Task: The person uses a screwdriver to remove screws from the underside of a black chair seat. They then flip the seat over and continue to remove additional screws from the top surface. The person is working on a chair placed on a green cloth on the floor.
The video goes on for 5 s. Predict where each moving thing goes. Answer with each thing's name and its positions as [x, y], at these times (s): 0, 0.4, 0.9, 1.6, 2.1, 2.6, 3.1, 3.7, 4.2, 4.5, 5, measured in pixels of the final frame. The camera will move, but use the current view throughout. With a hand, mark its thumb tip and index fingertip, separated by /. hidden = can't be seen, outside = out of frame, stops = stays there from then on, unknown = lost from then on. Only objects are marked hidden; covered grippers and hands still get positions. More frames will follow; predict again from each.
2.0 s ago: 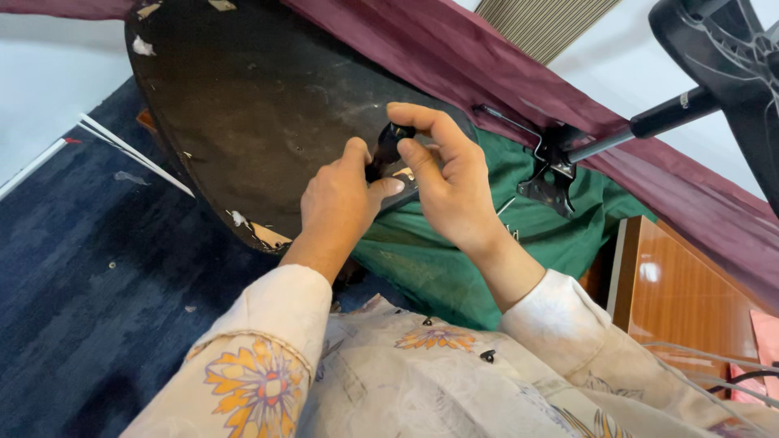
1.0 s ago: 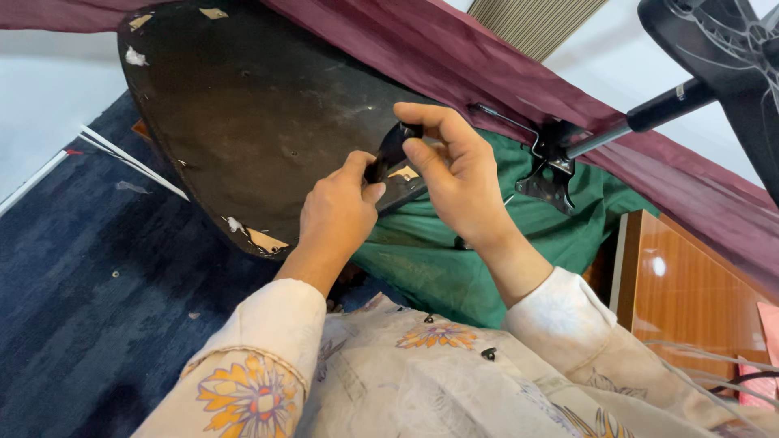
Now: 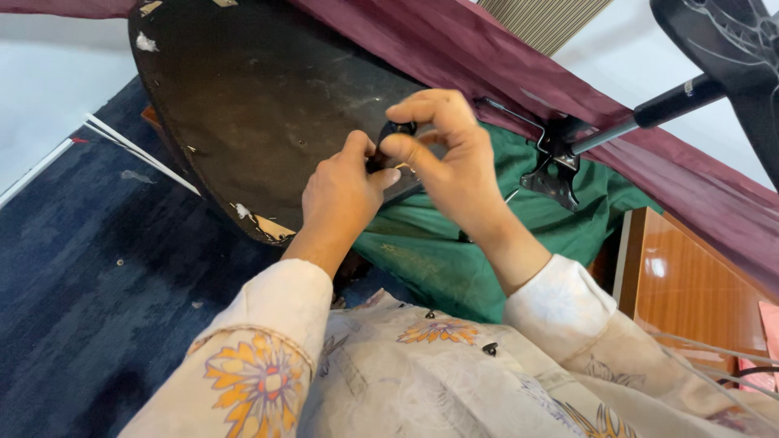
black-handled screwdriver: [382, 148] [388, 138] [385, 142] [382, 138] [386, 149] [385, 153] [384, 189] [402, 171] [434, 149] [500, 155] [592, 202]
small metal screw: hidden [357, 185] hidden hidden hidden [357, 203] hidden hidden [353, 179] [441, 199] hidden
left hand: [392, 174]/[369, 155] [353, 189]/[350, 166] [387, 159]/[383, 129] [392, 165]/[377, 149] [374, 203]/[363, 170] [360, 214]/[356, 187] [354, 212]/[361, 190] [342, 199]/[353, 187] [360, 181]/[357, 180] [438, 201]/[433, 199] [510, 229]/[504, 213]
right hand: [395, 139]/[395, 110] [415, 118]/[410, 87] [403, 127]/[404, 110] [400, 130]/[393, 102] [403, 136]/[402, 100] [403, 139]/[399, 102] [400, 178]/[392, 170] [432, 162]/[428, 153] [476, 142]/[478, 126] [557, 156]/[560, 146] [657, 215]/[659, 208]

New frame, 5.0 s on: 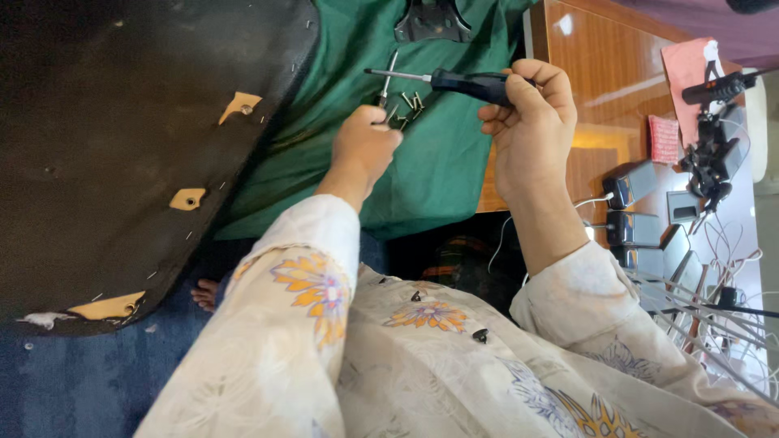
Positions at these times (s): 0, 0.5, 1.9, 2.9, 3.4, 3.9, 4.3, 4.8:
black-handled screwdriver: [453, 82] [409, 64] [320, 60] [345, 51] [350, 56] [350, 57] [347, 64] [344, 53]
left hand: [394, 136]/[385, 120] [316, 131]/[304, 112] [299, 133]/[299, 96] [352, 68]/[341, 50] [353, 78]/[340, 61] [354, 80]/[341, 64] [355, 84]/[340, 64] [349, 78]/[334, 58]
right hand: [518, 76]/[519, 67] [467, 46]/[466, 37] [341, 62]/[332, 28] [341, 36]/[350, 31] [339, 53]/[350, 46] [342, 62]/[347, 52] [345, 71]/[336, 56] [338, 59]/[338, 42]

